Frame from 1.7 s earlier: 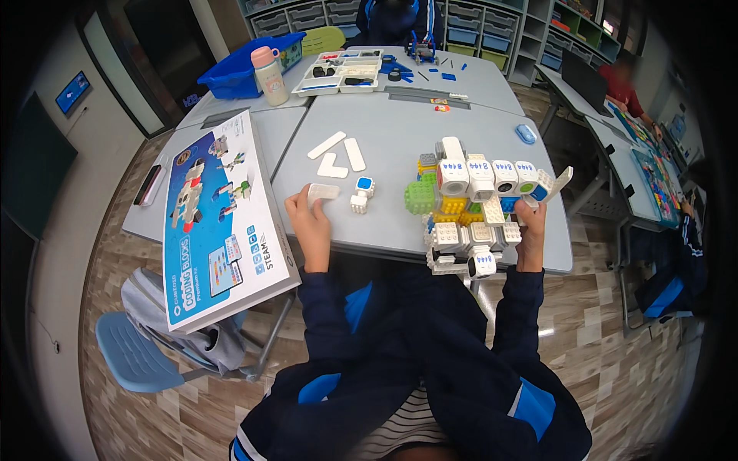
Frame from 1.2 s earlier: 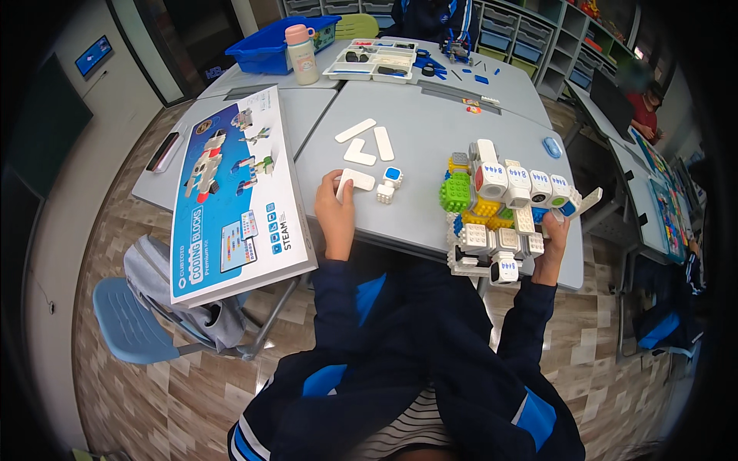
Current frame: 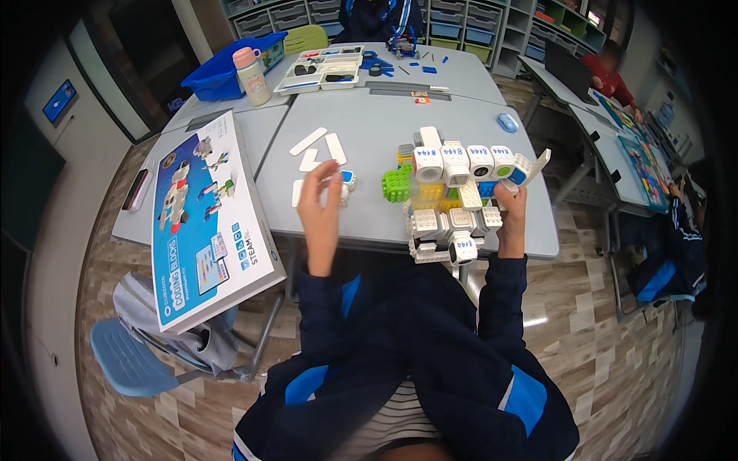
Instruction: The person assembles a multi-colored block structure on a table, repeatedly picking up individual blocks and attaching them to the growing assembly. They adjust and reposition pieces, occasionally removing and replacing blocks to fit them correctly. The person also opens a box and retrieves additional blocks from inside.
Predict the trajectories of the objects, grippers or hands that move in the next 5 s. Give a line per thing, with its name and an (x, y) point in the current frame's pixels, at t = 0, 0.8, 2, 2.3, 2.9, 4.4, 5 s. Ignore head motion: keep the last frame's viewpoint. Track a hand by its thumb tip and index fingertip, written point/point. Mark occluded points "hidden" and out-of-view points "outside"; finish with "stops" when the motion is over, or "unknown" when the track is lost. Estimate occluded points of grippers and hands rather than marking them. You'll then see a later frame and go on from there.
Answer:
white L-shaped plate: (299, 191) (299, 191) (381, 200) (382, 201) (326, 206) (471, 284) (438, 264)
left hand: (341, 178)/(334, 166) (337, 220)/(310, 199) (387, 209)/(378, 207) (388, 211)/(378, 204) (340, 212)/(335, 209) (442, 303)/(461, 292) (399, 263)/(405, 253)
right hand: (495, 186)/(491, 166) (498, 185)/(498, 166) (495, 184)/(494, 165) (495, 184)/(494, 165) (494, 186)/(494, 167) (526, 261)/(523, 240) (453, 283)/(452, 263)

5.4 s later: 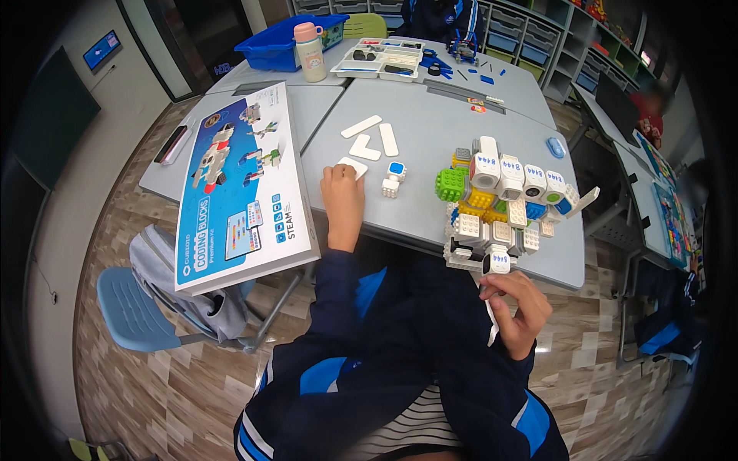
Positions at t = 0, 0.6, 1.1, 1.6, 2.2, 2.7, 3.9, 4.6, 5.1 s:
long white plate: (389, 139) (392, 134) (479, 283) (500, 229) stops
left hand: (361, 180)/(354, 174) (397, 140)/(375, 137) (447, 294)/(451, 265) (465, 241)/(475, 221) (462, 241)/(472, 222) (460, 238)/(466, 217) (463, 239)/(471, 219) (460, 238)/(467, 220) (464, 243)/(468, 221)
right hand: (483, 297)/(490, 279) (508, 294)/(513, 283) (496, 294)/(502, 280) (518, 248)/(523, 232) stops

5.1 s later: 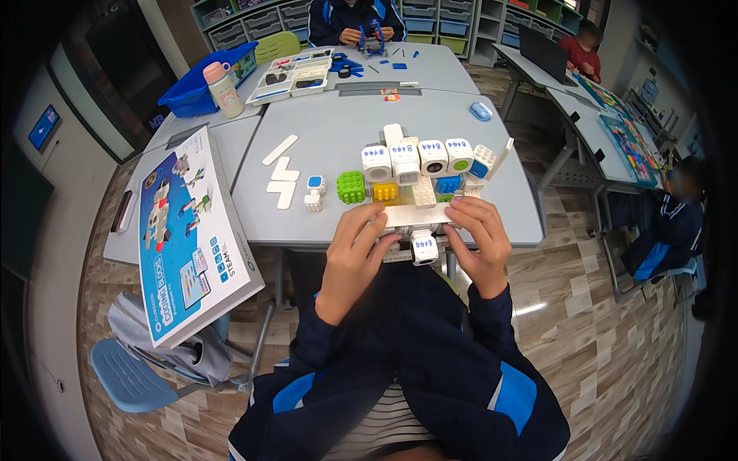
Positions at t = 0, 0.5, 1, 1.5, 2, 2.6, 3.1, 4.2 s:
left hand: (392, 235)/(386, 214) (391, 232)/(386, 219) (391, 231)/(386, 217) (391, 234)/(392, 212) (392, 233)/(402, 209) (405, 231)/(415, 213) (404, 230)/(415, 213) (396, 236)/(401, 219)
right hand: (449, 225)/(450, 210) (448, 223)/(449, 209) (447, 225)/(450, 210) (444, 224)/(446, 208) (442, 225)/(442, 206) (436, 225)/(432, 210) (434, 225)/(433, 211) (431, 230)/(425, 214)

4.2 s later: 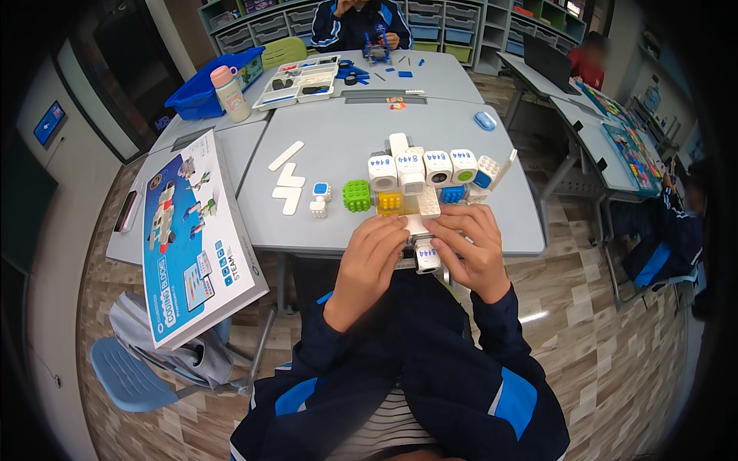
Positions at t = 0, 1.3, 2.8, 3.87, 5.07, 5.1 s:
long white plate: (419, 225) (428, 220) (439, 241) (369, 211) (346, 224) (348, 225)
left hand: (400, 244)/(405, 228) (409, 241)/(395, 212) (392, 243)/(379, 216) (360, 220)/(339, 185) (357, 210)/(344, 196) (356, 210)/(344, 196)
right hand: (435, 239)/(429, 223) (445, 228)/(436, 213) (452, 247)/(447, 233) (395, 236)/(362, 214) (461, 195)/(468, 172) (460, 195)/(467, 172)

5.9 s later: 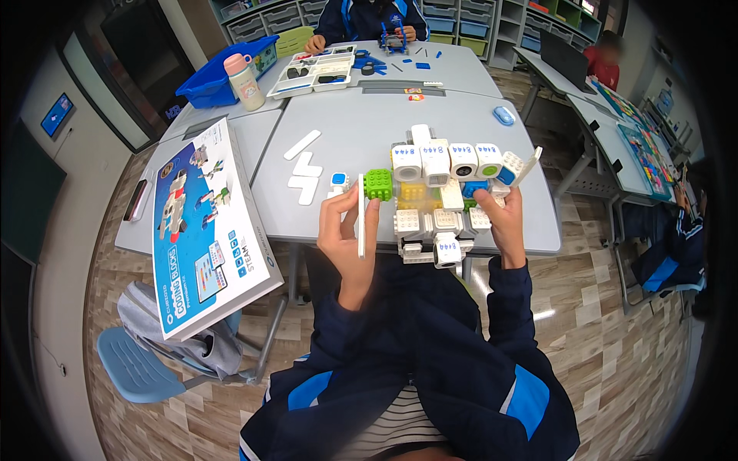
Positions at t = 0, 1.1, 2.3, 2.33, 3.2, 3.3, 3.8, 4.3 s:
long white plate: (361, 214) (364, 211) (374, 239) stops
left hand: (373, 201)/(363, 192) (373, 203)/(362, 190) (358, 136)/(387, 160) (353, 137)/(385, 157) (378, 180)/(373, 152) (419, 177)/(411, 135) (508, 185)/(509, 173) (505, 186)/(507, 176)
right hand: (473, 191)/(480, 169) (469, 191)/(477, 169) (481, 190)/(487, 162) (484, 189)/(490, 161) (519, 177)/(531, 165) (524, 174)/(534, 162) (538, 164)/(537, 167) (538, 166)/(532, 170)

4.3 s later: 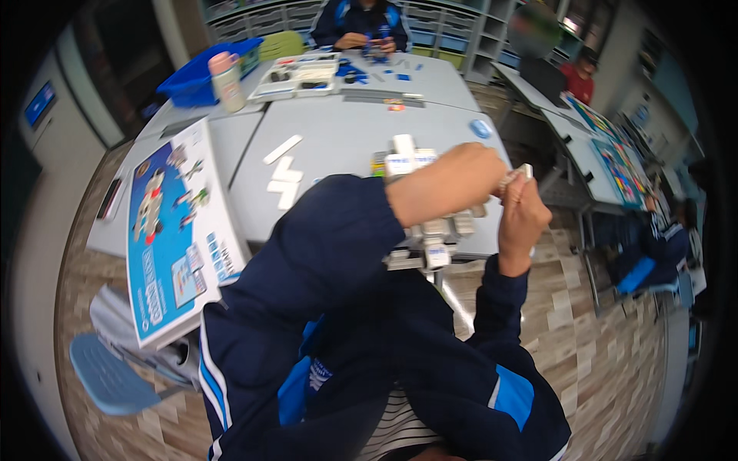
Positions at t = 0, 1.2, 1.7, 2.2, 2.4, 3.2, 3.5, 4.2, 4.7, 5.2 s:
long white plate: (283, 149) (282, 146) (414, 194) (546, 197) (522, 183) (512, 158) (513, 156) (518, 162) (514, 164) (506, 159)
white studded plate: (522, 174) (491, 198) hidden hidden hidden hidden hidden hidden hidden hidden
left hand: (485, 194)/(487, 185) (272, 159)/(265, 153) (364, 221)/(355, 203) (467, 266)/(481, 220) (475, 188)/(490, 151) (480, 190)/(482, 167) stops
right hand: (517, 175)/(511, 179) (486, 195)/(488, 190) (478, 260)/(489, 225) (519, 210)/(525, 182) (503, 195)/(513, 168) (495, 182)/(505, 156) (495, 180)/(506, 155) (498, 182)/(509, 159) (495, 185)/(505, 161) (489, 184)/(499, 160)

